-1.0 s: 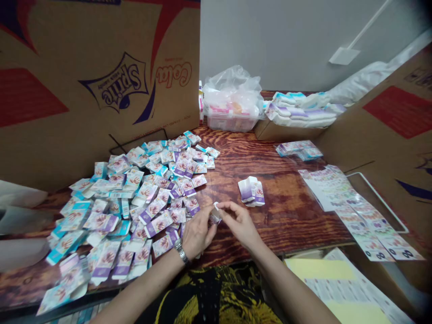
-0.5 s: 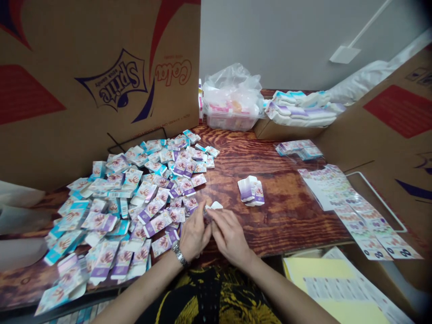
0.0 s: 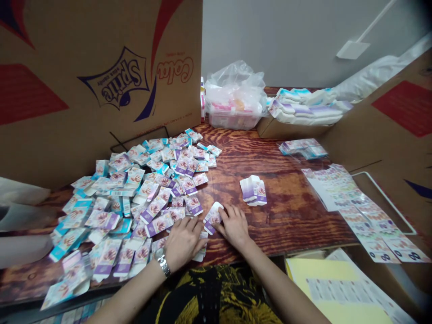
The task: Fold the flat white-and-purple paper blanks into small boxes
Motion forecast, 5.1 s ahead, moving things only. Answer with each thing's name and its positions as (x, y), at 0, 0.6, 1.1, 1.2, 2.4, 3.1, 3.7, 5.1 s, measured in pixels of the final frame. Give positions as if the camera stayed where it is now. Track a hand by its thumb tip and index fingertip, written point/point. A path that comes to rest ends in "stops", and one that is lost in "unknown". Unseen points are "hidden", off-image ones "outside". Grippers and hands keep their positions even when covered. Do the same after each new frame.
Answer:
white-and-purple paper box: hidden hidden hidden hidden (213, 220) (220, 212) (218, 211) hidden
left hand: (207, 238)/(203, 224) (214, 221)/(214, 203) (214, 223)/(217, 208) (214, 224)/(218, 209) (194, 240)/(196, 217) (216, 220)/(217, 205) (215, 221)/(216, 206) (210, 236)/(212, 214)
right hand: (214, 223)/(217, 209) (223, 212)/(220, 211) (222, 219)/(218, 221) (225, 212)/(221, 206) (213, 228)/(218, 213) (223, 215)/(220, 215) (225, 215)/(221, 208) (217, 221)/(219, 209)

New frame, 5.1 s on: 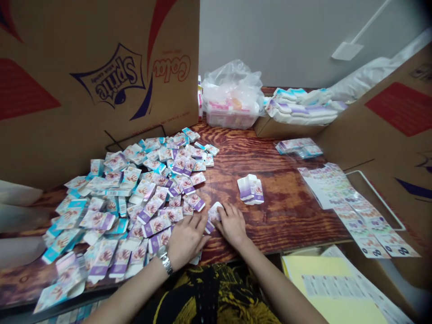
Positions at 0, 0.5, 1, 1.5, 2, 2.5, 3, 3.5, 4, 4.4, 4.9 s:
white-and-purple paper box: (213, 217) (216, 213) (219, 212) (220, 205) (222, 208) (223, 211) (218, 210) (216, 214) (216, 214) (215, 215) (212, 244)
left hand: (208, 235)/(210, 213) (212, 223)/(213, 224) (217, 224)/(215, 204) (214, 215)/(214, 198) (214, 212)/(215, 197) (213, 212)/(218, 197) (215, 218)/(216, 204) (214, 219)/(214, 197) (215, 218)/(212, 197) (214, 217)/(208, 194) (216, 243)/(214, 224)
right hand: (215, 220)/(217, 208) (220, 217)/(218, 211) (220, 210)/(220, 212) (222, 209)/(221, 207) (219, 212)/(218, 211) (218, 215)/(216, 213) (221, 216)/(216, 214) (222, 208)/(217, 204) (224, 211)/(214, 205) (221, 217)/(217, 205) (217, 221)/(222, 210)

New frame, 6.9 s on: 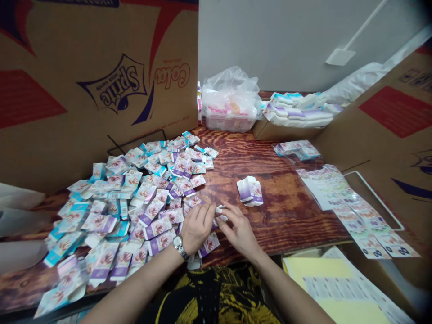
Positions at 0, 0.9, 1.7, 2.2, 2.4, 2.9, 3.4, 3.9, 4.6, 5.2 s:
white-and-purple paper box: (219, 212) (215, 211) (215, 215) (210, 220) hidden hidden hidden hidden hidden hidden
white-and-purple paper box: hidden hidden hidden (221, 213) (219, 215) (220, 210) (222, 204) (219, 203) stops
left hand: (211, 215)/(215, 205) (214, 221)/(216, 201) (213, 222)/(213, 198) (207, 222)/(211, 200) (206, 226)/(212, 207) (222, 233)/(219, 220) (219, 219)/(217, 199) (215, 214)/(214, 199) (210, 211)/(214, 201) (213, 216)/(213, 195)
right hand: (218, 220)/(214, 214) (223, 218)/(217, 213) (222, 213)/(215, 209) (228, 209)/(224, 202) (220, 222)/(224, 214) (223, 213)/(228, 209) (224, 206)/(225, 210) (221, 209)/(221, 209) (219, 217)/(216, 214) (225, 216)/(221, 208)

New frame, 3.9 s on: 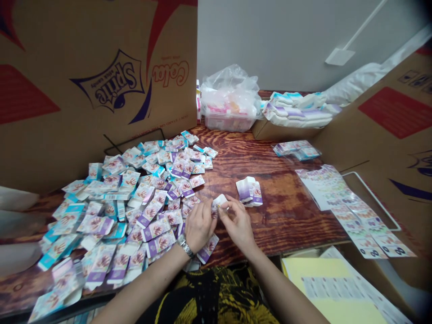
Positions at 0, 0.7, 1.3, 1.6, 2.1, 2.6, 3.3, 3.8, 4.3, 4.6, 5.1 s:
white-and-purple paper box: (218, 204) (218, 207) (216, 206) (217, 210) (214, 214) hidden hidden hidden hidden hidden hidden
white-and-purple paper box: hidden hidden hidden hidden (221, 202) (220, 206) (221, 202) (219, 204) (218, 203) (219, 206) (217, 211)
left hand: (214, 215)/(213, 200) (209, 213)/(213, 202) (212, 218)/(212, 196) (213, 222)/(216, 209) (212, 221)/(211, 197) (218, 230)/(217, 215) (218, 213)/(216, 195) (214, 214)/(216, 198) (215, 217)/(214, 194) (215, 220)/(220, 208) (213, 221)/(218, 204)
right hand: (220, 210)/(221, 210) (218, 218)/(215, 215) (224, 217)/(220, 209) (226, 210)/(221, 205) (221, 214)/(212, 210) (227, 209)/(227, 206) (224, 206)/(225, 209) (217, 210)/(221, 212) (223, 215)/(218, 207) (231, 204)/(226, 198) (224, 208)/(219, 206)

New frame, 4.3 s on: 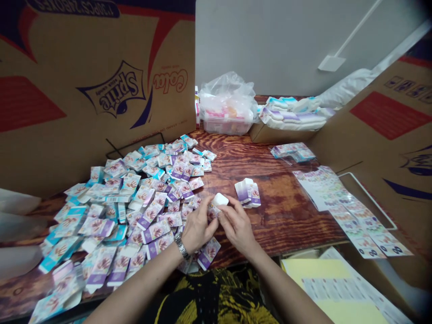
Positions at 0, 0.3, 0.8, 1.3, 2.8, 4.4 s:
pile of small purple and blue boxes: (132, 210) (132, 210) (132, 210) (132, 210) (146, 203) hidden
left hand: (214, 218)/(213, 196) (214, 221)/(219, 209) (212, 222)/(217, 205) (213, 219)/(209, 195) (132, 264)/(121, 243) unknown
right hand: (222, 216)/(218, 208) (229, 205)/(224, 199) (223, 209)/(218, 207) (222, 218)/(215, 203) (201, 227)/(201, 203) (230, 209)/(236, 190)

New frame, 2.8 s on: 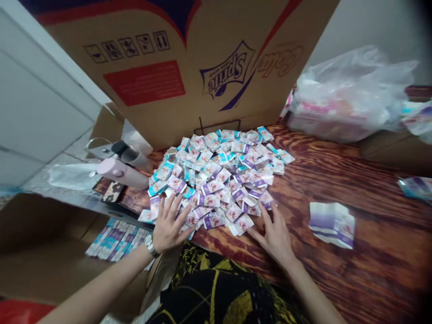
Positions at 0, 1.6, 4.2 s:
pale pink flask: (123, 174) (123, 174) (129, 207)
pile of small purple and blue boxes: (216, 180) hidden (202, 192)
right hand: (251, 225)/(260, 203) (299, 228)/(319, 211) (274, 245)/(285, 214)

